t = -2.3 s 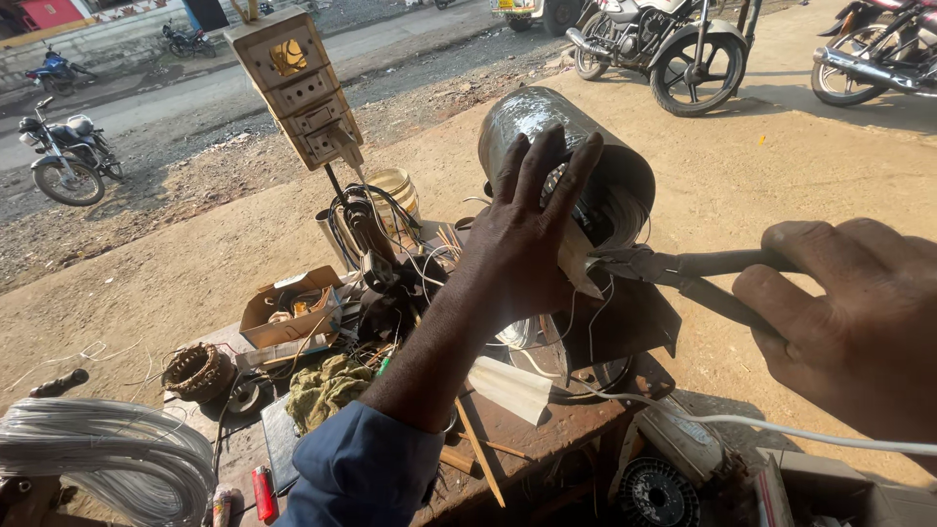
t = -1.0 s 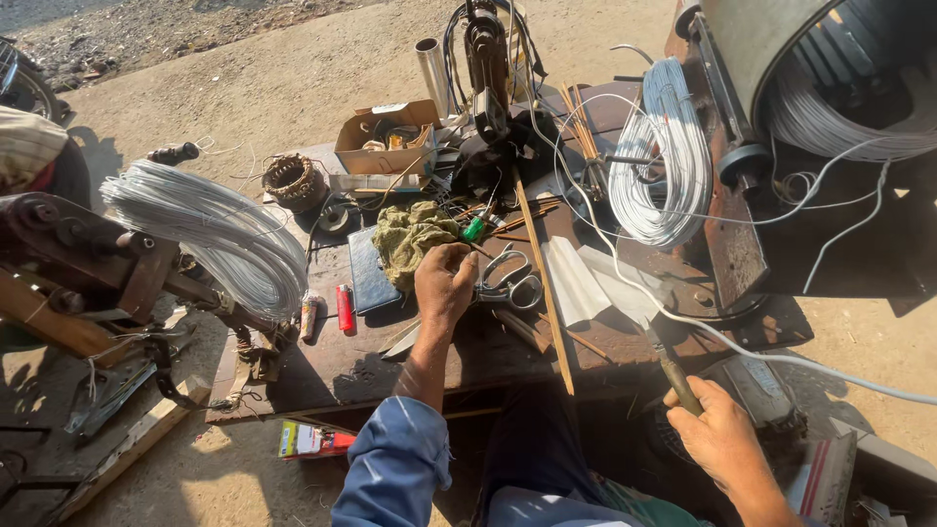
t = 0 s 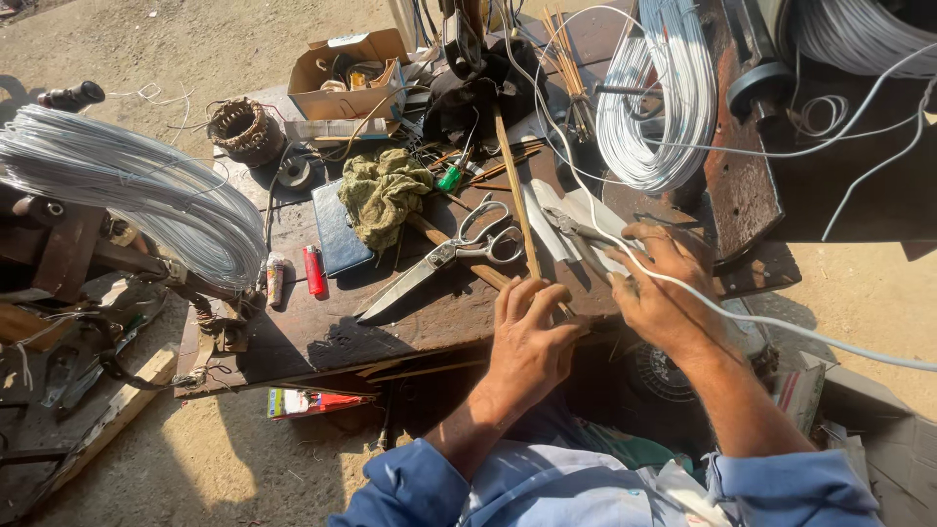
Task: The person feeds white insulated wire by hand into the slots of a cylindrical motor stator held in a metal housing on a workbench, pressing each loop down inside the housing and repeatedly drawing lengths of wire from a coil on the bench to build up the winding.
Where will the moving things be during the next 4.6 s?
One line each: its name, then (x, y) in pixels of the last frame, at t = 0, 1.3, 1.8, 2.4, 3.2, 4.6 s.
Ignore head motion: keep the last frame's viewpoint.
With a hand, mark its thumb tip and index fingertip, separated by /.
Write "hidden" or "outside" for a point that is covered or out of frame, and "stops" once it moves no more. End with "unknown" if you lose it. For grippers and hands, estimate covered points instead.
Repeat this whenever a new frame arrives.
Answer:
metal pliers: (590, 244) (619, 250) stops
thin wooden stick: (568, 310) outside outside outside outside hidden
left hand: (578, 335)/(587, 325) (797, 83)/(811, 28) outside outside (760, 4)/outside (808, 25)/outside
right hand: (611, 278)/(607, 250) outside outside outside outside outside

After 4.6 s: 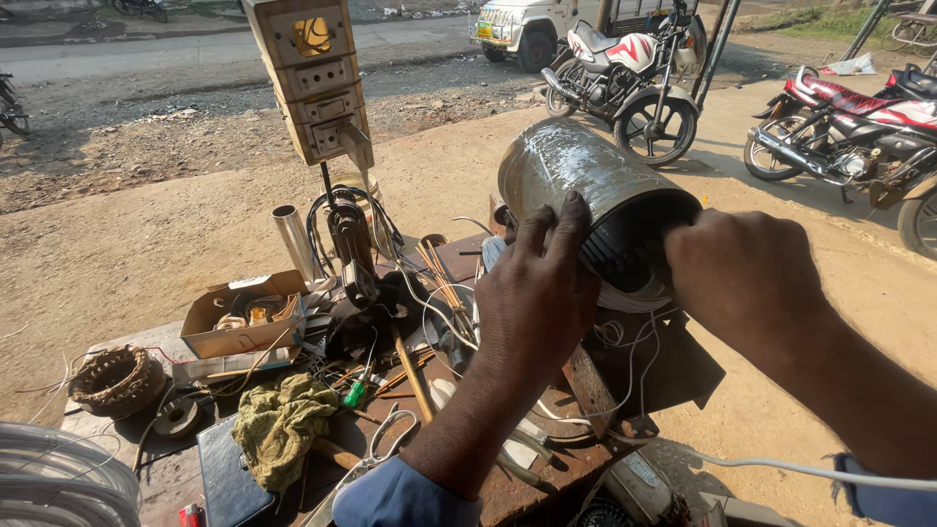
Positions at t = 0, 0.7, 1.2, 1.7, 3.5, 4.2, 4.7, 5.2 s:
thin wooden stick: hidden (670, 247) (692, 259) hidden hidden hidden hidden hidden
bundle of wooden sticks: (444, 285) (444, 285) (444, 285) (444, 285) (444, 285) (444, 285) (424, 302) (419, 367)
left hand: (590, 274)/(577, 197) (590, 273)/(577, 201) (585, 275)/(570, 202) (582, 272)/(574, 200) (550, 289)/(531, 229) (454, 361)/(432, 347) (470, 344)/(474, 337) (397, 435)/(398, 409)
right hand: (693, 253)/(700, 267) (695, 274)/(715, 275) (719, 288)/(732, 282) (694, 264)/(696, 267) unknown

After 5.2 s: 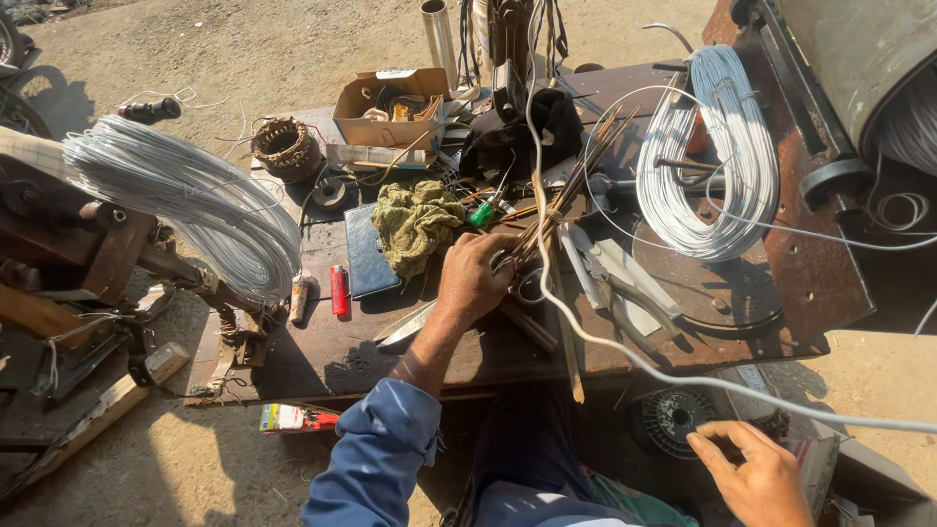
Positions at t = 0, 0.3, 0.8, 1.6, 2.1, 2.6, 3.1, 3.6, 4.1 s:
bundle of wooden sticks: (567, 193) (565, 202) (571, 200) (565, 231) (610, 272) stops
thin wooden stick: hidden hidden hidden (661, 364) outside outside outside (934, 141) (895, 127)
left hand: (513, 264)/(519, 240) (539, 267)/(528, 229) (551, 267)/(542, 247) (560, 274)/(546, 255) outside outside (816, 47)/outside (784, 82)/outside (790, 71)/outside
right hand: (693, 436)/(703, 427) (609, 342)/(610, 328) (557, 254)/(547, 235) (709, 381)/(713, 369) outside outside outside outside (874, 164)/(902, 177)

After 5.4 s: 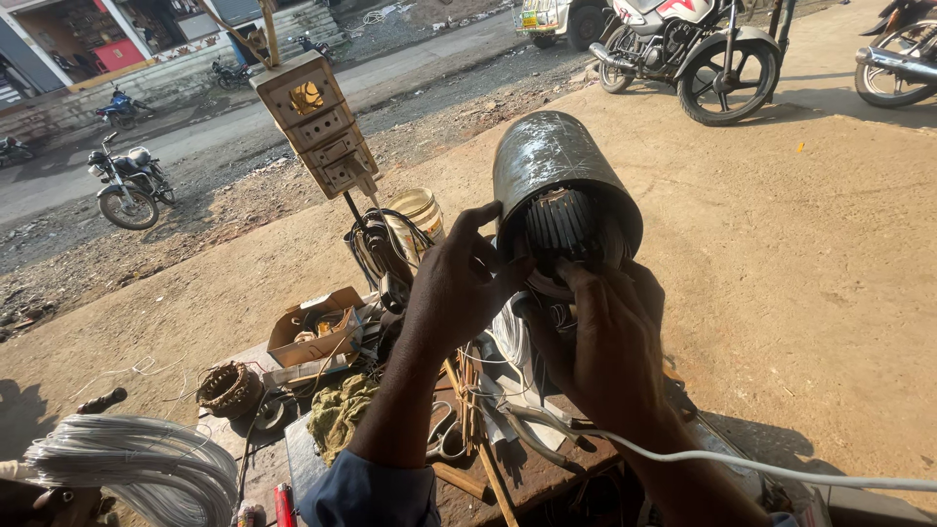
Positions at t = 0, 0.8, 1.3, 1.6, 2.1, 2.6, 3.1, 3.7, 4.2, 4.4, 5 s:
left hand: (532, 273)/(495, 209) (520, 246)/(483, 208) (533, 255)/(489, 206) (560, 306)/(561, 260) (558, 295)/(559, 274) (564, 309)/(565, 286) (573, 302)/(566, 289) (570, 310)/(564, 292) (540, 297)/(573, 265) (539, 304)/(572, 287) (571, 306)/(578, 290)
right hand: (531, 309)/(566, 264) (527, 320)/(575, 259) (609, 291)/(628, 253) (611, 308)/(594, 269) (622, 291)/(603, 274) (634, 311)/(616, 291) (631, 310)/(605, 282) (620, 305)/(596, 281) (614, 298)/(592, 284) (623, 303)/(591, 273) (620, 273)/(621, 263)

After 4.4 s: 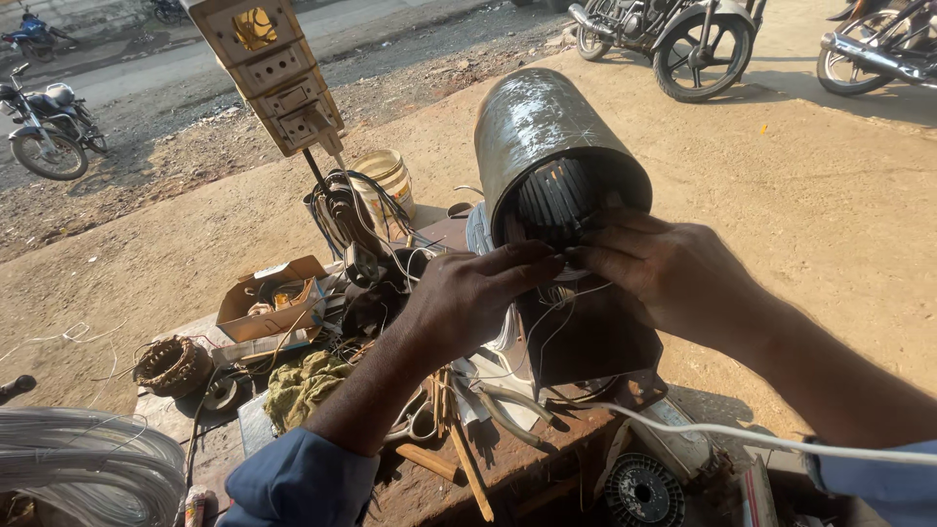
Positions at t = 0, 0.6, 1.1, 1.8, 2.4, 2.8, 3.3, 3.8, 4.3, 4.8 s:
rotating metal roller stand: (589, 334) (589, 334) (589, 334) (611, 336) (625, 333) (614, 323) (578, 257) (531, 275) (529, 331) (523, 331)
small coil of white wire: (480, 234) (480, 234) (480, 234) (477, 261) (475, 287) (504, 299) (540, 308) (583, 308) (611, 322) (606, 338)
loose white winding lead wire: (556, 328) (556, 328) (556, 328) (602, 327) (639, 313) (648, 288) (772, 234) (684, 269) (644, 160) (678, 201)
left hand: (522, 284)/(559, 266) (558, 287)/(566, 270) (587, 291)/(585, 266) (605, 285)/(598, 259) (637, 296)/(648, 253) (462, 265)/(467, 243) (414, 254)/(409, 239) (529, 335)/(504, 331) (493, 245)/(458, 202) (504, 252)/(468, 188)
right hand: (609, 285)/(579, 252) (607, 253)/(607, 241) (627, 245)/(619, 230) (661, 246)/(622, 196) (712, 267)/(717, 208) (628, 383)/(691, 324) (745, 294)/(823, 268) (796, 317)/(833, 311) (597, 234)/(641, 196) (584, 248)/(598, 187)

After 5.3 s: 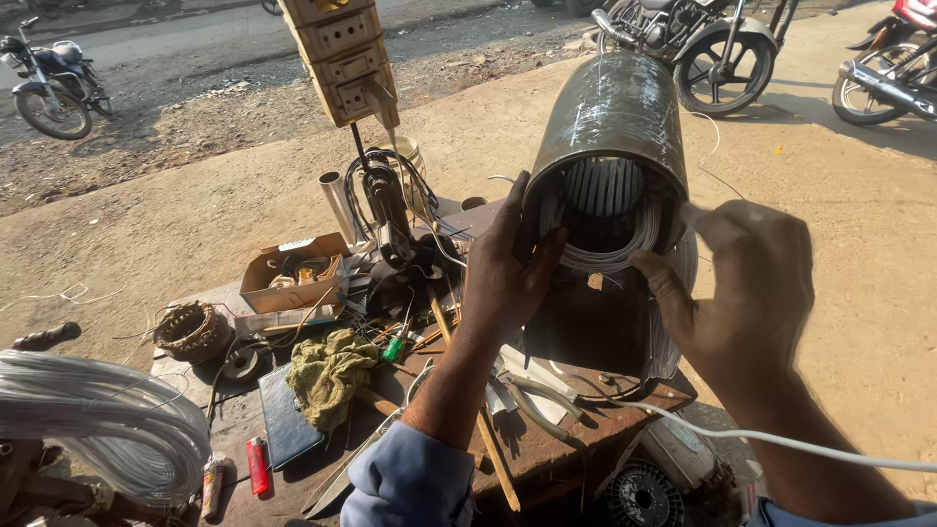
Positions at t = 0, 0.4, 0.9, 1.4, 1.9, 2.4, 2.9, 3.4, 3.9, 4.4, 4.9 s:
cylindrical motor stator housing: (608, 161) (608, 161) (608, 161) (603, 162) (541, 209) (481, 153) (554, 174) (594, 208) (631, 164) stops
rotating metal roller stand: (593, 322) (593, 322) (593, 322) (579, 328) (535, 303) (584, 247) (667, 270) (643, 309) (626, 329) stops
small coil of white wire: (669, 315) (669, 315) (669, 315) (690, 243) (648, 299) (514, 286) (610, 303) (570, 310) (555, 279) stops
loose white winding lead wire: (714, 173) (714, 173) (714, 173) (765, 213) (779, 293) (684, 302) (703, 329) (652, 327) (604, 323) (614, 311) (604, 324)
left hand: (560, 234)/(524, 169) (562, 230)/(523, 178) (548, 220)/(520, 180) (548, 270)/(492, 199) (484, 298)/(437, 243) (383, 224)/(360, 199) (361, 318)/(340, 300) (441, 343)/(436, 333) (516, 275)/(494, 236) (575, 361)/(568, 324) (540, 356)/(571, 331)
right hand: (629, 261)/(677, 209) (608, 276)/(599, 265) (594, 283)/(588, 277) (593, 277)/(590, 243) (761, 388)/(786, 375) (828, 423)/(839, 413) (744, 352)/(748, 324) (617, 420)/(596, 379) (655, 340)/(661, 323) (671, 303)/(656, 288) (662, 317)/(619, 288)

